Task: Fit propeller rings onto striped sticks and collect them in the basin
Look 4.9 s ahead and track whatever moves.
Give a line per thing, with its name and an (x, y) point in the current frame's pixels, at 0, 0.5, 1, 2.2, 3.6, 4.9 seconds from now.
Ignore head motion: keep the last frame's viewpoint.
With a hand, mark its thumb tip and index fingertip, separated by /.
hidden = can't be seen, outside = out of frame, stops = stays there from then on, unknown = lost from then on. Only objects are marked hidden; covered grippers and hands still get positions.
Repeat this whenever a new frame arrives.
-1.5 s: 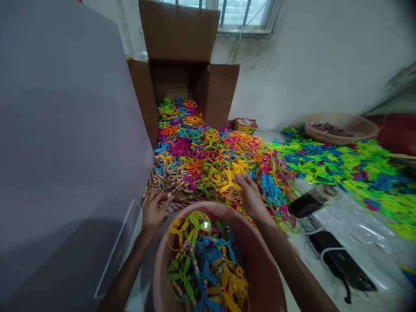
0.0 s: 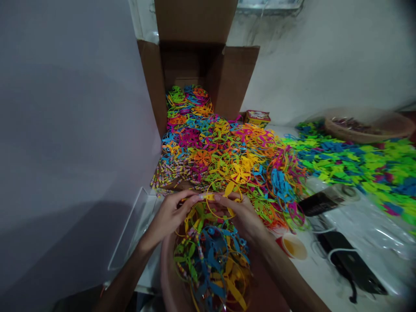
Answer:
yellow propeller ring: (223, 199) (223, 201) (219, 200) (228, 216) stops
yellow propeller ring: hidden hidden hidden (248, 164) (227, 175) (232, 178)
striped stick: hidden hidden hidden (196, 153) (208, 159) (213, 162)
left hand: (199, 196)/(204, 200) (199, 199)/(195, 212) (203, 196)/(197, 208) (204, 151)/(199, 152) (217, 156)/(210, 163) (218, 160)/(217, 161)
right hand: (215, 196)/(215, 197) (212, 200)/(209, 200) (211, 196)/(208, 196) (257, 154)/(241, 157) (225, 170)/(226, 168) (225, 170)/(223, 171)

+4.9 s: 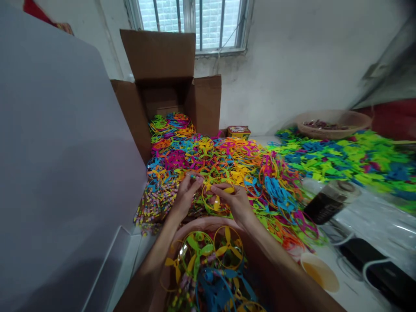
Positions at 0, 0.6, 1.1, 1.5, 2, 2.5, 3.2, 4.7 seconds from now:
yellow propeller ring: (218, 196) (217, 197) (225, 275) stops
yellow propeller ring: hidden hidden hidden (212, 182) (206, 190) (209, 197) (210, 203) (216, 205)
left hand: (202, 178)/(202, 179) (208, 181)/(205, 184) (169, 188)/(169, 190) (165, 190)/(167, 189) (195, 180)/(196, 182) (194, 183)/(192, 182) (195, 186)/(196, 190) unknown
right hand: (210, 187)/(210, 189) (209, 188)/(209, 192) (211, 188)/(212, 190) (212, 179)/(212, 179) (204, 186)/(207, 187) (203, 191)/(205, 190) (201, 196)/(204, 200) (207, 197)/(207, 201)

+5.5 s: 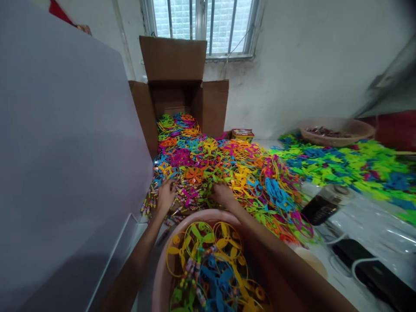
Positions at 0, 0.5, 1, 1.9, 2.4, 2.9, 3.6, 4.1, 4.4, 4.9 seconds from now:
green propeller ring: (212, 186) (210, 187) (215, 193) (213, 198) (214, 199) (211, 196) (212, 199) (206, 200) (206, 201) (205, 203)
striped stick: (173, 186) (191, 181) (192, 182) (192, 183) (193, 184) (189, 184) (190, 184) (184, 186) stops
left hand: (177, 185)/(178, 183) (199, 180)/(195, 182) (195, 179)/(196, 182) (194, 180)/(194, 185) (196, 183)/(198, 187) (186, 178)/(188, 184) (193, 181)/(192, 190) (187, 181)/(188, 190) (188, 182)/(189, 190) (191, 182)/(189, 190)
right hand: (210, 194)/(212, 192) (209, 186)/(213, 183) (207, 190)/(211, 191) (204, 192)/(207, 197) (205, 193)/(208, 200) (203, 193)/(207, 200) (203, 192)/(206, 202) (197, 194)/(199, 202) stops

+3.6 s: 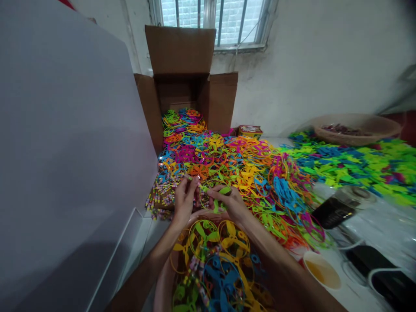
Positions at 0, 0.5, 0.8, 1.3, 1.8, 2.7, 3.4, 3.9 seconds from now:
green propeller ring: (217, 198) (211, 198) (211, 199) (209, 201) (215, 204) (169, 266) stops
left hand: (197, 178)/(196, 187) (191, 177)/(192, 187) (192, 178)/(193, 187) (195, 179)/(193, 187) (197, 181)/(196, 191) (175, 197)/(174, 181) (184, 162)/(184, 169) (187, 168)/(186, 175)
right hand: (208, 190)/(210, 199) (201, 191)/(203, 200) (201, 190)/(201, 198) (201, 191)/(201, 200) (208, 199)/(207, 203) (232, 196)/(229, 197) (213, 169)/(212, 174) unknown

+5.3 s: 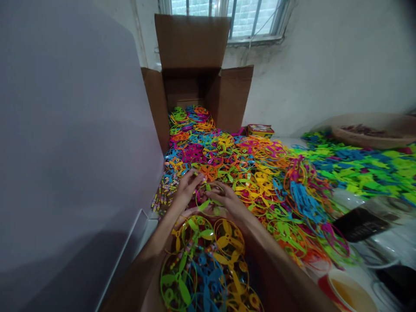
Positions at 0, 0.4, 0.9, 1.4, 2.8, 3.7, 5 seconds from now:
green propeller ring: (210, 198) (212, 199) (213, 199) (213, 198) (211, 200) (209, 201) (217, 192)
right hand: (205, 193)/(207, 189) (207, 190)/(211, 190) (207, 189)/(211, 192) (207, 189)/(211, 191) (204, 190)/(208, 196) (206, 191)/(210, 198) (216, 196)/(208, 188)

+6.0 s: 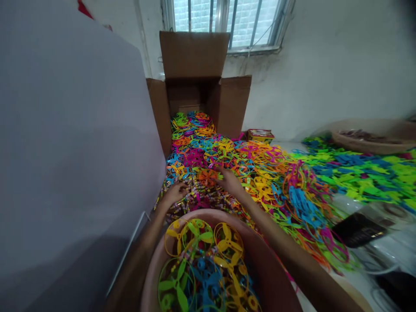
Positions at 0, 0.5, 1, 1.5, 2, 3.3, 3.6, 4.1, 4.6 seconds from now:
orange propeller ring: (208, 177) (210, 167) (211, 185) (217, 184) stops
striped stick: hidden (182, 171) (192, 182) (195, 185) stops
left hand: (191, 187)/(189, 188) (188, 171)/(189, 173) (202, 178)/(199, 177) (204, 182)/(202, 183) (204, 183)/(202, 184) (200, 179)/(197, 187) (203, 181)/(200, 188) stops
right hand: (212, 178)/(212, 172) (206, 170)/(210, 161) (211, 184)/(208, 181) (213, 186)/(216, 185) (212, 185)/(213, 186) (214, 184)/(216, 185) (213, 186)/(216, 187) (212, 186)/(213, 187) (211, 189)/(212, 189)

